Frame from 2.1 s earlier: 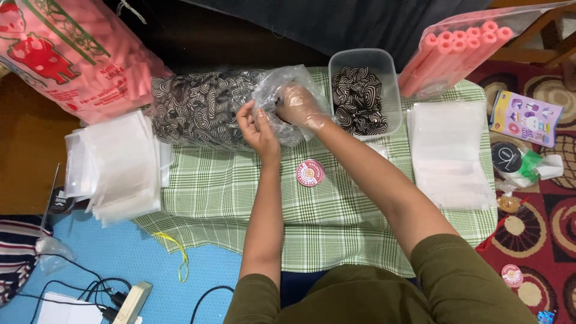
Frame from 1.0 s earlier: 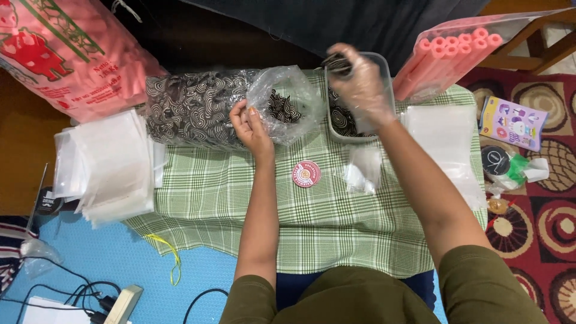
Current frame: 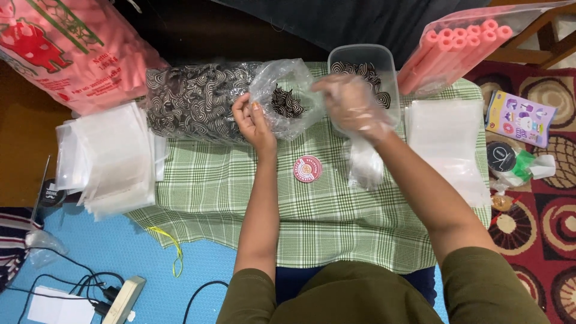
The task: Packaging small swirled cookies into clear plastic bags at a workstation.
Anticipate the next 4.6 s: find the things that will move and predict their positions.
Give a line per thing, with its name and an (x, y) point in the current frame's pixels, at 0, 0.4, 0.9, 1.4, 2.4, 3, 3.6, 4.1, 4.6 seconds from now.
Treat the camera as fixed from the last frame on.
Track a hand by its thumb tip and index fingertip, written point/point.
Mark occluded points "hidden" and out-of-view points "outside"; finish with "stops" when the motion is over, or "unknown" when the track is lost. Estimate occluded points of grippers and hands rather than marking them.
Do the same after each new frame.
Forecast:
handful of swirled cookies: hidden hidden hidden hidden (275, 91) (330, 63) hidden hidden hidden
left hand: (254, 105)/(246, 97) (260, 110)/(250, 102) (263, 113)/(255, 104) (266, 111)/(260, 104) (243, 106)/(238, 102) (245, 106)/(240, 101) stops
right hand: (327, 89)/(309, 89) (265, 113)/(271, 107) (275, 121)/(284, 113) (284, 119)/(289, 117) (279, 107)/(268, 103) (324, 78)/(318, 59) (353, 74)/(353, 55) (356, 81)/(335, 74) (300, 111)/(287, 111)

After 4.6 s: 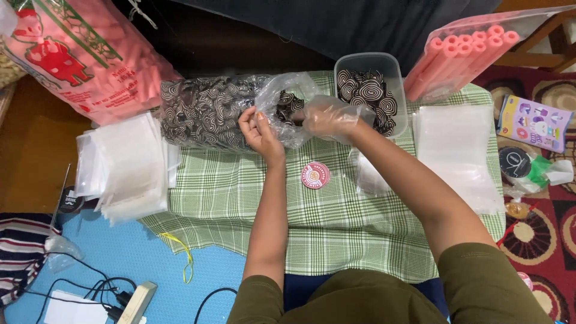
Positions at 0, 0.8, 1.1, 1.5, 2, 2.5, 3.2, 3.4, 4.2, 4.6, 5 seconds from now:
handful of swirled cookies: hidden hidden hidden hidden (284, 107) (284, 111) (363, 81) hidden hidden hidden hidden
swirled cookie piece: hidden hidden hidden hidden hidden hidden (352, 175) (352, 175) (352, 175) (349, 176) (342, 180)
left hand: (258, 114)/(253, 109) (269, 117)/(261, 110) (272, 116)/(264, 110) (276, 117)/(269, 111) (261, 116)/(255, 111) stops
right hand: (309, 118)/(296, 118) (294, 124)/(295, 126) (290, 118)/(291, 121) (289, 115)/(292, 120) (282, 121)/(281, 107) (288, 123)/(289, 112) (359, 90)/(360, 78) (350, 105)/(356, 75) (374, 115)/(378, 112) (368, 162)/(347, 173) (351, 168)/(348, 163)

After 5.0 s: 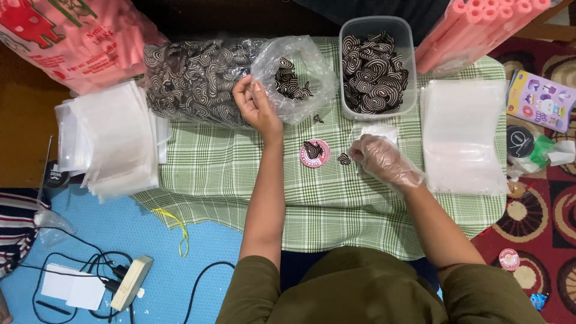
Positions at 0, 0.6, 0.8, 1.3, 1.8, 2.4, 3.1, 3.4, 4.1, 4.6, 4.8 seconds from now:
dark swirled cookie: (312, 149) (312, 149) (312, 149) (312, 149) (313, 148) (387, 92) hidden hidden hidden hidden hidden
left hand: (256, 86)/(251, 80) (257, 86)/(251, 80) (257, 85)/(250, 80) (257, 86)/(251, 79) (258, 85)/(251, 80) (257, 86)/(250, 79) (259, 84)/(252, 78) (258, 84)/(252, 78) (269, 91)/(262, 85) stops
right hand: (354, 146)/(351, 140) (336, 157)/(334, 155) (347, 147)/(345, 143) (330, 131)/(327, 124) (308, 156)/(307, 152) (387, 93)/(380, 83) (330, 114)/(335, 112) (336, 116)/(328, 122) (285, 95)/(295, 79) (277, 93)/(285, 93) (273, 89)/(283, 93)

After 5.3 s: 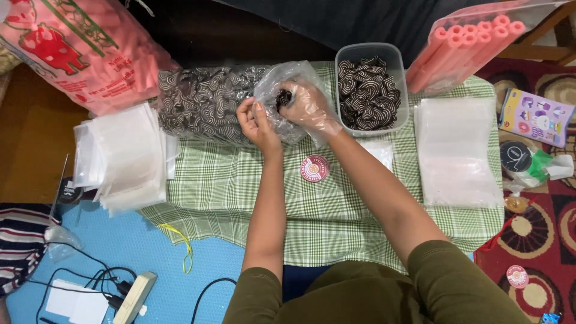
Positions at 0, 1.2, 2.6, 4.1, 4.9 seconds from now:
handful of swirled cookies: (284, 98) (327, 80) hidden hidden hidden
right hand: (280, 112)/(277, 90) (329, 100)/(317, 78) (373, 99)/(366, 96) (290, 116)/(292, 118) (280, 105)/(280, 95)

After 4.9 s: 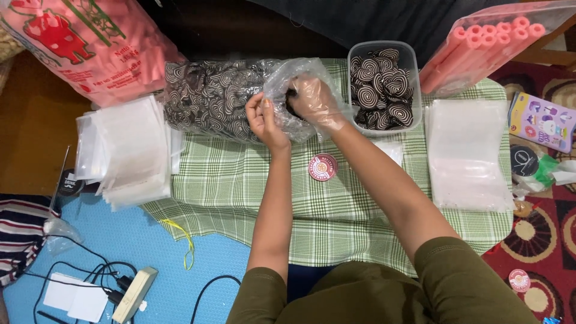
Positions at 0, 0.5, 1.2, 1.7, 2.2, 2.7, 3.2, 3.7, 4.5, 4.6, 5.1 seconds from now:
handful of swirled cookies: (292, 94) (293, 95) (330, 80) (372, 91) (399, 86) hidden hidden hidden hidden hidden hidden
handful of swirled cookies: hidden hidden hidden hidden hidden hidden hidden hidden (304, 98) (311, 91) (391, 55)
right hand: (288, 101)/(288, 91) (293, 94)/(290, 91) (328, 80)/(320, 77) (374, 91)/(367, 88) (386, 81)/(385, 80) (364, 114)/(373, 83) (314, 110)/(303, 97) (297, 105)/(300, 105) (312, 105)/(294, 94) (312, 101)/(299, 91) (386, 62)/(382, 55)

